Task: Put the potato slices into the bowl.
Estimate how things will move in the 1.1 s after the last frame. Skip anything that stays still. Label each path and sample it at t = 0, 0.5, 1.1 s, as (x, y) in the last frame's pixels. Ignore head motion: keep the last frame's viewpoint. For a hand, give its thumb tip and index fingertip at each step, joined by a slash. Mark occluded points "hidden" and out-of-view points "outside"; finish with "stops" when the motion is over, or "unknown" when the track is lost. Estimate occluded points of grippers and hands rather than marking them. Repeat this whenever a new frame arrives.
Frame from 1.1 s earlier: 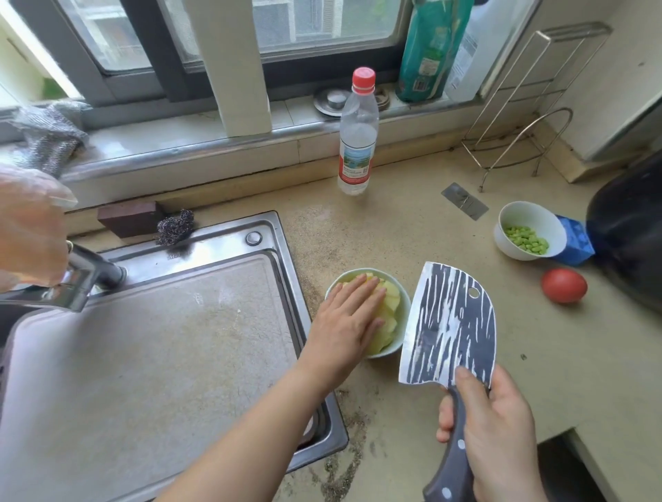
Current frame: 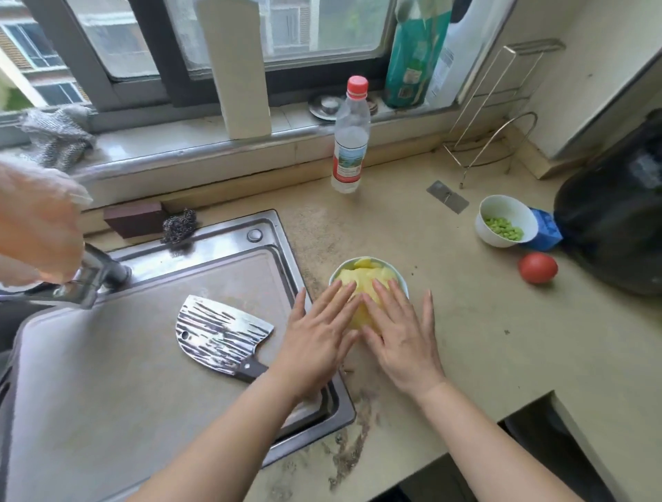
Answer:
white bowl of potato slices: (368, 290) (368, 290) (421, 293)
left hand: (358, 326)/(360, 287) (354, 295)/(344, 258) (388, 272)/(399, 278)
right hand: (362, 325)/(361, 292) (403, 293)/(405, 265) (458, 279)/(433, 283)

